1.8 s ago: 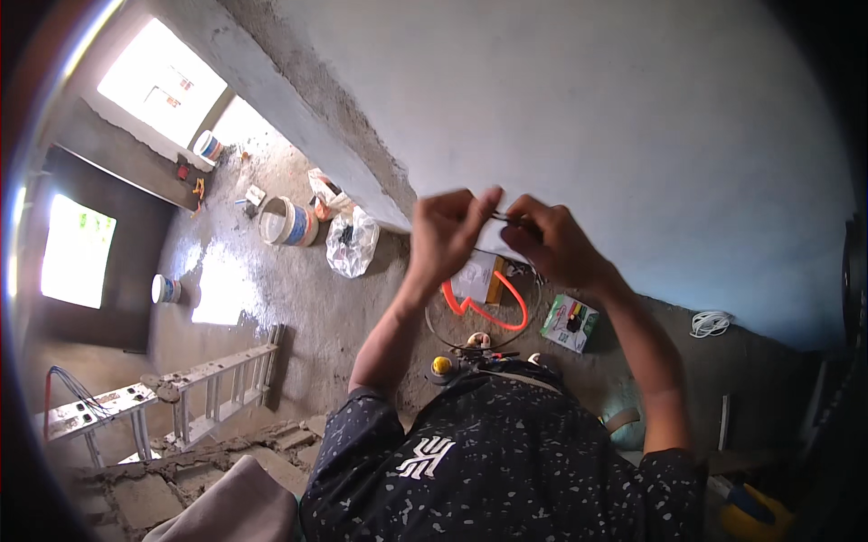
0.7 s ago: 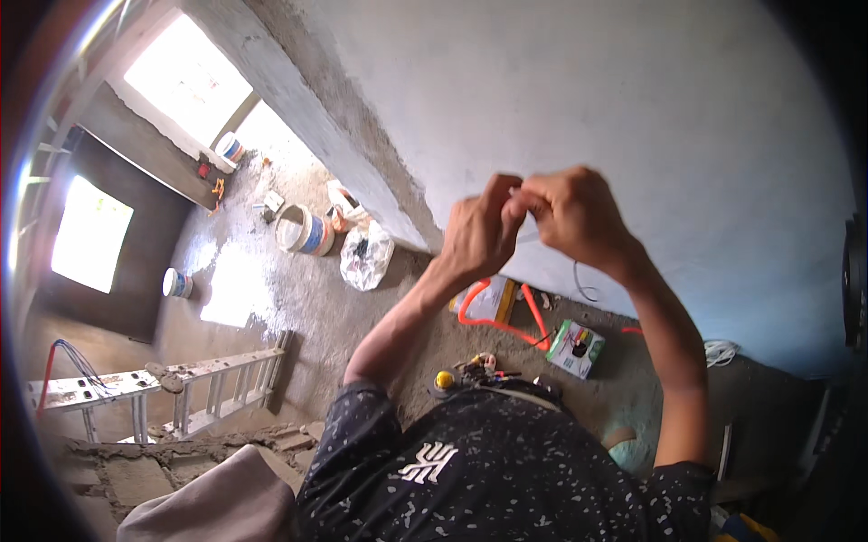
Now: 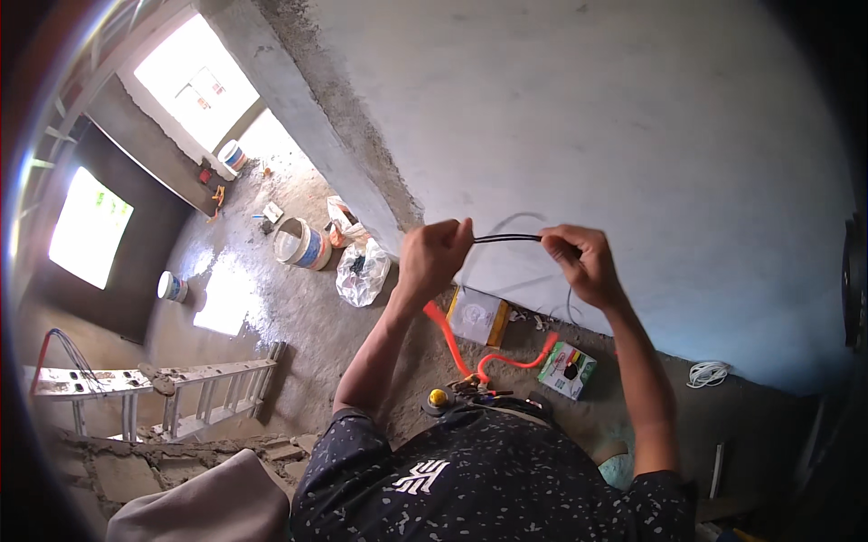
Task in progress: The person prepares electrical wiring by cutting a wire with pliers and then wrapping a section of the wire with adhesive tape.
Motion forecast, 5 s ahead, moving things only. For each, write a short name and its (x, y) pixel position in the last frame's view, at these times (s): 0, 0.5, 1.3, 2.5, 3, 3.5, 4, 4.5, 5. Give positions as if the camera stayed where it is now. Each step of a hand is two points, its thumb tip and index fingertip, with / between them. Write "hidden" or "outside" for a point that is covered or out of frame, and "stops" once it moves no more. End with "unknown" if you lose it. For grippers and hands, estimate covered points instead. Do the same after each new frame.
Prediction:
long orange corrugated conduit: (475, 377) (474, 350) (497, 327) (471, 349) (442, 335) (457, 326) (489, 338) (459, 362) (476, 359)
pair of black wires: (510, 237) (503, 195) (542, 213) (557, 289) (556, 289) (556, 290) (556, 290) (540, 273) (547, 238)
left hand: (463, 218)/(453, 247) (475, 191)/(472, 225) (530, 223)/(501, 233) (515, 294)/(509, 252) (394, 322)/(387, 328) (362, 342)/(337, 328) (553, 304)/(559, 260) (527, 268)/(506, 279) (530, 233)/(520, 254)
right hand: (542, 243)/(540, 246) (523, 213)/(541, 221) (566, 215)/(571, 215) (593, 245)/(589, 222) unknown

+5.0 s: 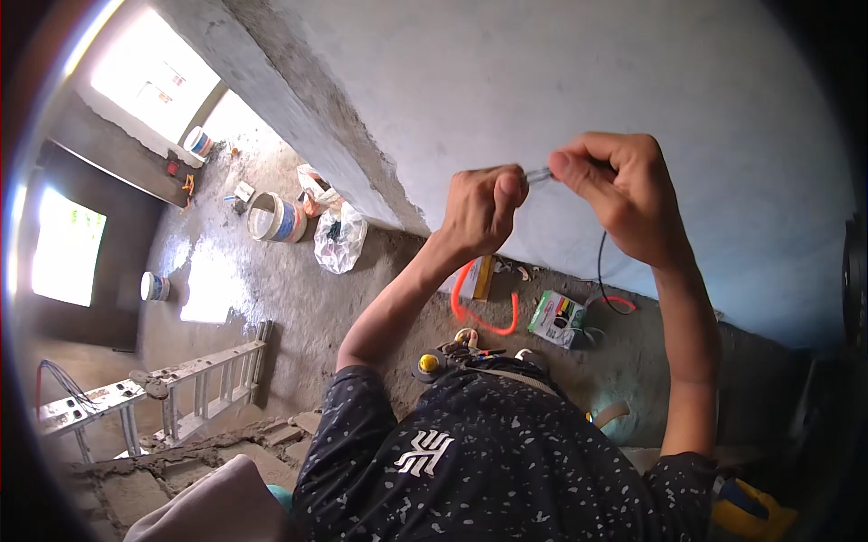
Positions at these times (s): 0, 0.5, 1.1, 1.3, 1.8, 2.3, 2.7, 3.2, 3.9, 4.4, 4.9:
long orange corrugated conduit: (468, 314) (507, 285) (466, 291) (425, 287) (418, 277) (436, 302) (471, 314) (514, 272) (476, 307) (449, 313) (448, 260)
pair of black wires: (538, 175) (531, 178) (520, 184) (498, 193) (555, 244) (493, 143) (464, 219) (479, 213) (503, 277) (573, 292) hidden
left hand: (520, 170)/(508, 196) (534, 182)/(514, 196) (385, 131)/(387, 170) (324, 145)/(319, 182) (539, 219)/(508, 236) (467, 173)/(455, 196) (438, 196)/(447, 224) (467, 206)/(468, 212) (489, 209)/(487, 228) (528, 251)/(493, 168) (390, 269)/(386, 277)
right hand: (550, 169)/(560, 179) (539, 174)/(547, 177) (624, 232)/(628, 247) (655, 248)/(664, 263) (572, 264)/(586, 216) (521, 148)/(528, 152) (475, 199)/(485, 206) (483, 200)/(486, 202) (497, 233)/(506, 244) (527, 212)/(522, 192) unknown

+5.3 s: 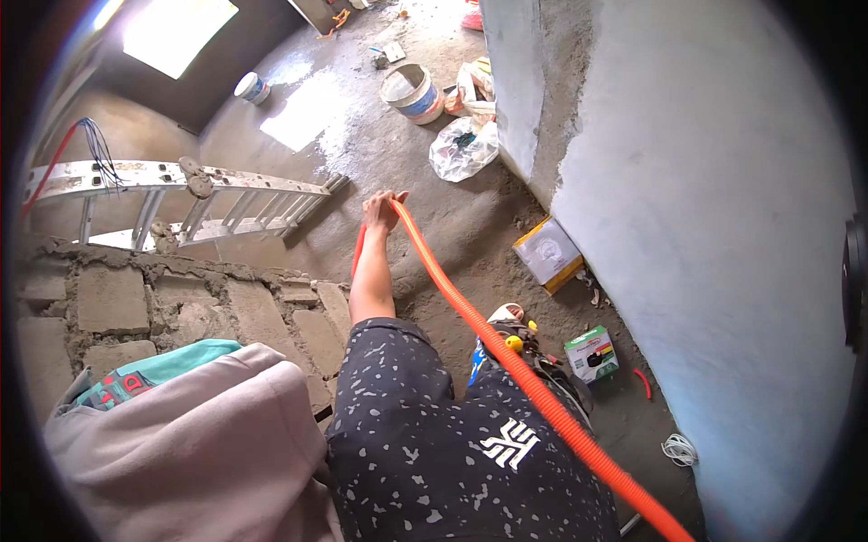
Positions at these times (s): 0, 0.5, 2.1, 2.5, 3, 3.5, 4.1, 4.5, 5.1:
long orange corrugated conduit: (448, 290) (560, 212) (591, 309) (569, 198) (572, 298) (606, 362) (593, 355) (580, 320) (562, 331)
pair of black wires: hidden hidden hidden hidden (653, 306) (651, 292) (652, 310) (652, 322) (657, 342)
left hand: (409, 193)/(396, 198) (442, 174)/(427, 182) (606, 221)/(605, 186) (659, 283)/(668, 261) (643, 251)/(654, 209) (652, 353)/(677, 337) (657, 330)/(670, 314) (591, 198)/(605, 222) (574, 194)/(568, 189)
right hand: (736, 432)/(730, 439) (734, 431)/(733, 433) (704, 389)/(720, 369) (607, 317)/(619, 318) (603, 322)/(610, 332) (613, 341)/(619, 335) (612, 335)/(615, 336) (601, 342)/(604, 344) (583, 329)/(590, 331)

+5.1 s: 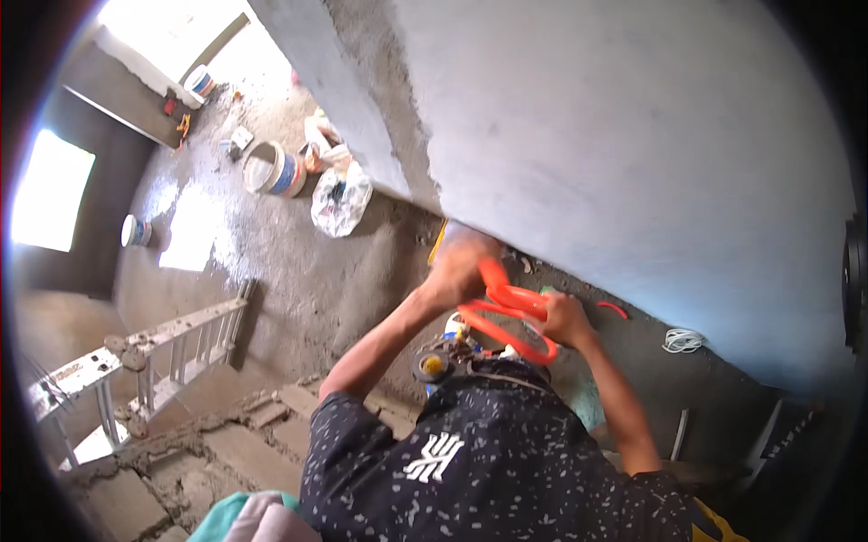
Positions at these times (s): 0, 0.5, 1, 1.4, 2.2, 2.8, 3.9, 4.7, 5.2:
long orange corrugated conduit: (502, 329) (484, 276) (543, 305) (544, 360) (592, 297) (558, 285) (538, 285) (558, 311) (551, 281)
pair of black wires: (596, 291) (608, 307) (573, 241) (621, 229) (685, 198) (653, 144) (568, 240) (607, 265) (619, 252)
left hand: (448, 205)/(440, 202) (291, 260)/(281, 264) (555, 234)/(552, 200) (622, 221)/(585, 236) (667, 175)/(616, 197) (602, 168)/(580, 202) (579, 203)/(550, 236) (615, 249)/(596, 254) (408, 141)/(392, 191)
right hand: (522, 314)/(531, 310) (613, 292)/(610, 271) (580, 260)/(581, 233) (645, 235)/(649, 237) (717, 217)/(711, 212) (673, 195)/(668, 197) (578, 251)/(589, 260) (600, 259)/(600, 260) (679, 300)/(684, 306)

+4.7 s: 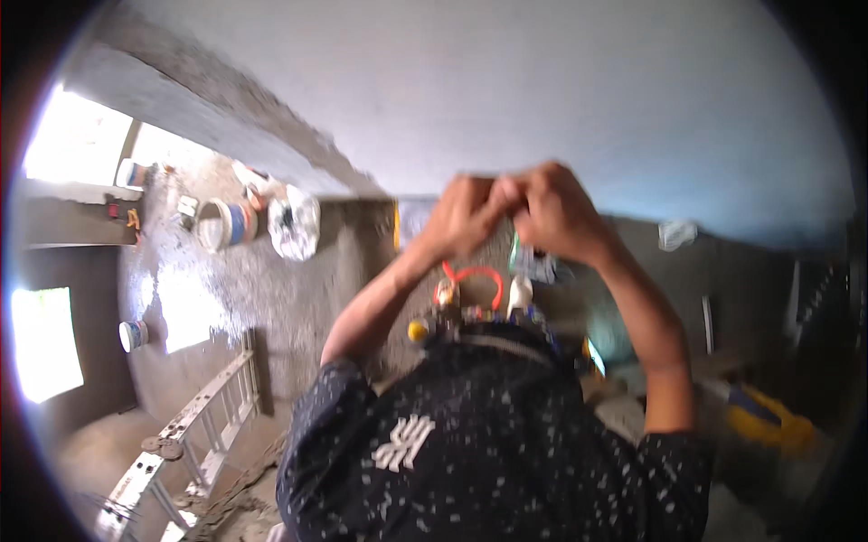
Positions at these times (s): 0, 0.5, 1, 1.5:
long orange corrugated conduit: (477, 272) (462, 244) (556, 295) (491, 304)
pair of black wires: (513, 203) (515, 185) (528, 198) (486, 109)
left hand: (509, 184)/(500, 195) (236, 203)/(244, 250) (511, 181)/(486, 227) (446, 110)/(449, 171)
right hand: (501, 201)/(504, 201) (633, 200)/(642, 205) (573, 234)/(537, 204) (510, 141)/(511, 125)

